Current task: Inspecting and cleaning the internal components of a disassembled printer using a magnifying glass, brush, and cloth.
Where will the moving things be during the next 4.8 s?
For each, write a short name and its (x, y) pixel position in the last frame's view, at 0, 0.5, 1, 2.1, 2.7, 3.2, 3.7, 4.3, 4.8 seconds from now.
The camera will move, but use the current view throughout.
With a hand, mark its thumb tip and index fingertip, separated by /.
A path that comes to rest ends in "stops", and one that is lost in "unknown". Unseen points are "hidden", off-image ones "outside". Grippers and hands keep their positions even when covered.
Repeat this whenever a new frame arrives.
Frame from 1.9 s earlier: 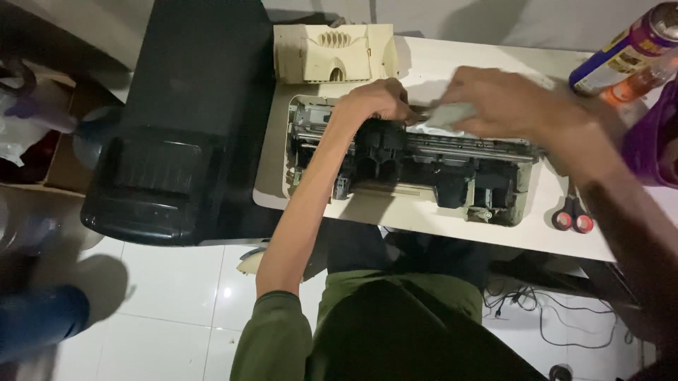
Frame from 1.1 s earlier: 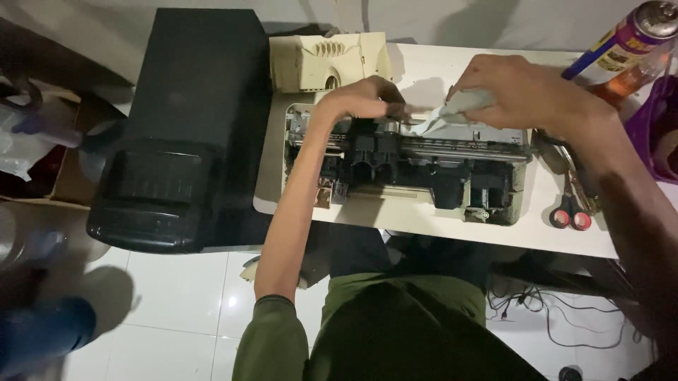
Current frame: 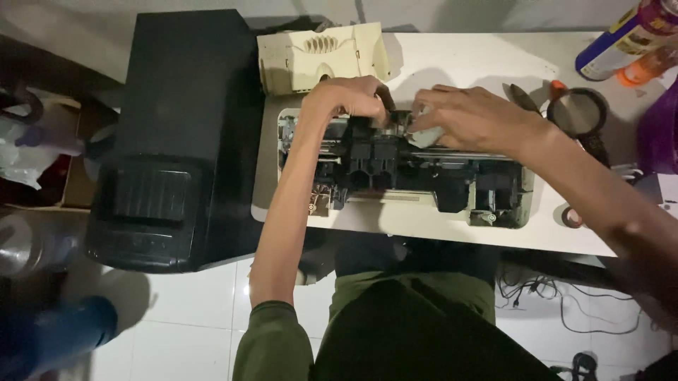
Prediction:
gray cleaning cloth: (424, 134) (501, 133) (491, 138) (519, 134) (483, 134) (529, 123) (537, 133) (534, 133) (545, 111)
left hand: (379, 115)/(380, 114) (387, 127)/(377, 111) (387, 128)/(384, 111) (386, 128)/(387, 117) (394, 128)/(390, 113) (386, 127)/(385, 115) (386, 127)/(387, 115) (386, 125)/(390, 114) (397, 120)/(394, 111)
right hand: (441, 139)/(417, 129) (509, 137)/(486, 127) (507, 150)/(476, 134) (522, 134)/(506, 130) (506, 140)/(487, 128) (546, 131)/(518, 109) (556, 136)/(529, 137) (540, 139)/(519, 138) (554, 128)/(529, 108)

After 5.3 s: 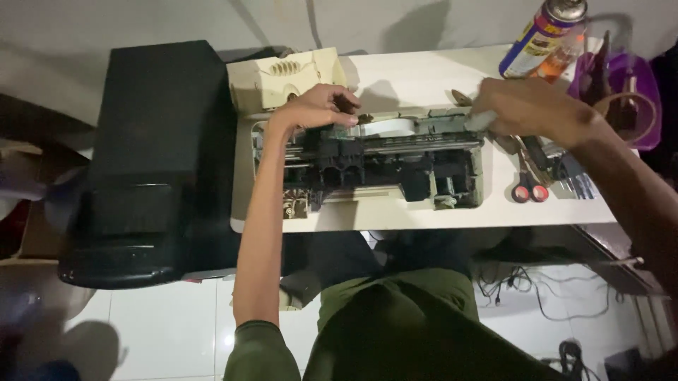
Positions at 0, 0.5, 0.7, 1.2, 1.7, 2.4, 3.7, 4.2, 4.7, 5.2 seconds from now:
gray cleaning cloth: (479, 121) (385, 110) (358, 127) (360, 123) (356, 109) (307, 112) (376, 63) stops
wooden-handled brush: (463, 99) hidden hidden hidden hidden hidden (464, 99) (490, 46) (412, 53) (372, 18)
left hand: (356, 121)/(361, 106) (297, 105)/(299, 97) (308, 134)/(306, 123) (314, 146)/(306, 139) (304, 144)/(311, 136) (296, 150)/(310, 133) (265, 149)/(252, 122) (266, 149)/(249, 123) (230, 147)/(229, 121) (270, 108)/(280, 100)
right hand: (493, 123)/(477, 118) (401, 117)/(374, 108) (377, 131)/(361, 127) (377, 131)/(363, 125) (373, 115)/(351, 105) (341, 108)/(326, 109) (468, 110)/(475, 112) (483, 64)/(489, 58) (397, 77)/(413, 58) (357, 36)/(386, 50)

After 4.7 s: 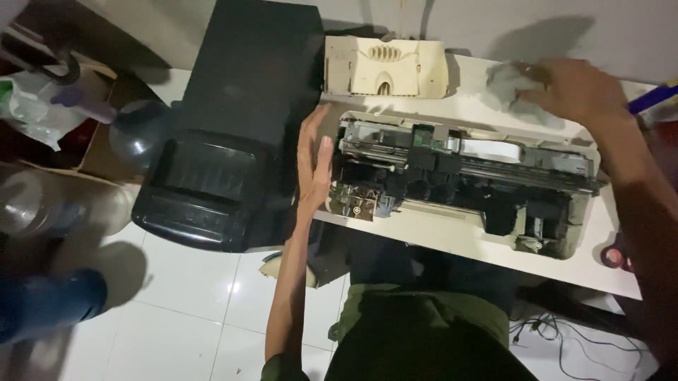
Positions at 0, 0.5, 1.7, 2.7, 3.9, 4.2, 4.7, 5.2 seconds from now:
wooden-handled brush: (535, 73) (519, 28) (440, 129) (426, 86) (475, 114) (480, 107) (481, 105) (433, 117)
left hand: (326, 138)/(328, 108) (377, 104)/(384, 96) (401, 146)/(410, 128) (398, 145)/(400, 136) (397, 150)/(404, 134) (398, 149)/(404, 134) (424, 158)/(412, 130) (425, 162)/(411, 135)
right hand: (511, 97)/(534, 79) (497, 46)/(524, 69) (444, 142)/(432, 138) (413, 98)/(431, 111) (466, 129)/(460, 126) (467, 119)/(470, 118) (465, 118)/(468, 117) (426, 133)/(427, 134)

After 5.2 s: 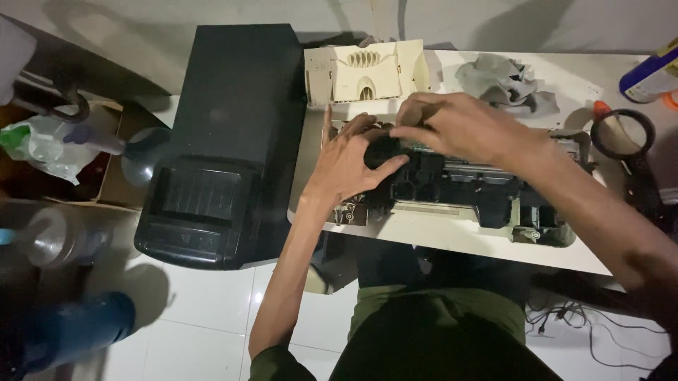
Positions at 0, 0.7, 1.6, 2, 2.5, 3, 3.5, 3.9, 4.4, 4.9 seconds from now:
wooden-handled brush: (408, 119) (399, 102) (459, 102) (488, 95) (492, 107) (532, 81) (558, 117) (595, 111) (592, 117) (621, 120)
left hand: (407, 163)/(394, 137) (407, 158)/(395, 134) (405, 159)/(389, 135) (406, 160)/(390, 137) (407, 160)/(388, 139) (408, 161)/(393, 139) (409, 161)/(393, 138) (480, 168)/(458, 119) (494, 182)/(474, 141) (476, 168)/(475, 137)
right hand: (402, 136)/(405, 136) (390, 121)/(394, 110) (442, 114)/(450, 120) (467, 102)/(479, 113) (476, 111)/(478, 111) (512, 89)/(512, 92) (544, 137)/(542, 130) (575, 128)/(574, 124) (573, 137)/(565, 135) (599, 129)/(603, 143)

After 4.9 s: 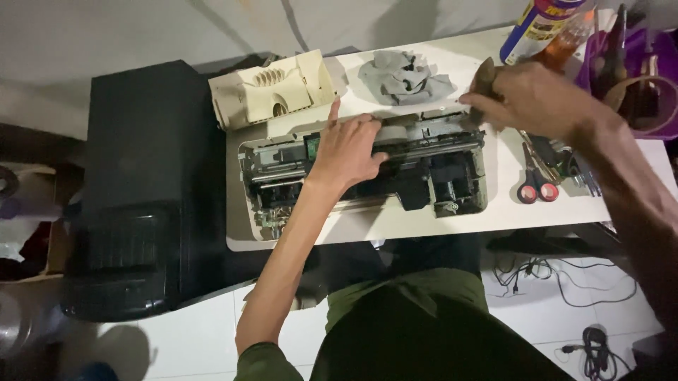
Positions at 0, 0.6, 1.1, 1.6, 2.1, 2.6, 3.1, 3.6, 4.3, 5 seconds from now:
wooden-handled brush: (481, 90) (460, 88) (472, 76) (503, 103) (484, 135) (438, 152) (417, 160) (470, 139) (486, 131) (427, 145)
left hand: (385, 158)/(378, 130) (386, 162)/(377, 132) (386, 163)/(380, 126) (367, 153)/(373, 137) (378, 151)/(381, 128) (357, 143)/(379, 118) (356, 145)/(382, 119) (356, 148)/(373, 123) (349, 145)/(354, 140) (354, 144)/(375, 129)
right hand: (465, 102)/(476, 112) (450, 97)/(454, 107) (458, 80)/(469, 99) (481, 115)/(469, 116) (476, 154)/(477, 144) (423, 169)/(412, 154) (405, 177)/(391, 161) (506, 139)/(459, 127) (511, 134)/(480, 131) (415, 155)/(430, 151)

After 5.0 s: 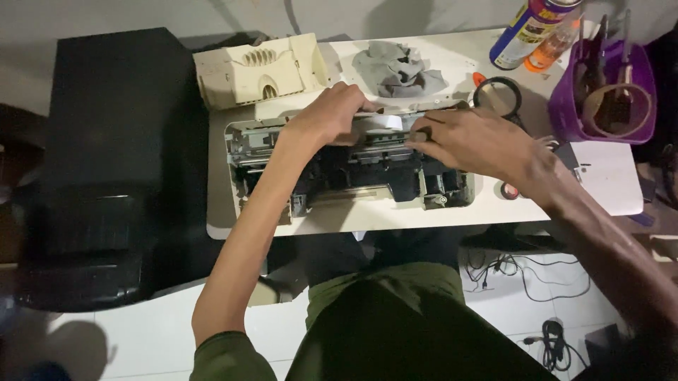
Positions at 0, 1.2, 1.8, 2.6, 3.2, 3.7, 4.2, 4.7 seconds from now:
wooden-handled brush: (426, 133) (485, 91) (492, 83) (482, 86) (481, 57) (286, 104) (269, 96) (247, 106)
left hand: (348, 131)/(370, 116) (361, 143)/(352, 130) (377, 144)/(369, 108) (379, 141)/(368, 109) (281, 140)/(275, 102) (241, 155)/(221, 121) (240, 154)/(222, 121) (246, 159)/(224, 125)
right hand: (413, 142)/(428, 140) (466, 98)/(465, 100) (479, 88)/(483, 105) (472, 86)/(482, 102) (461, 60)/(485, 83) (271, 124)/(287, 119) (260, 110)/(281, 116) (235, 114)/(241, 112)

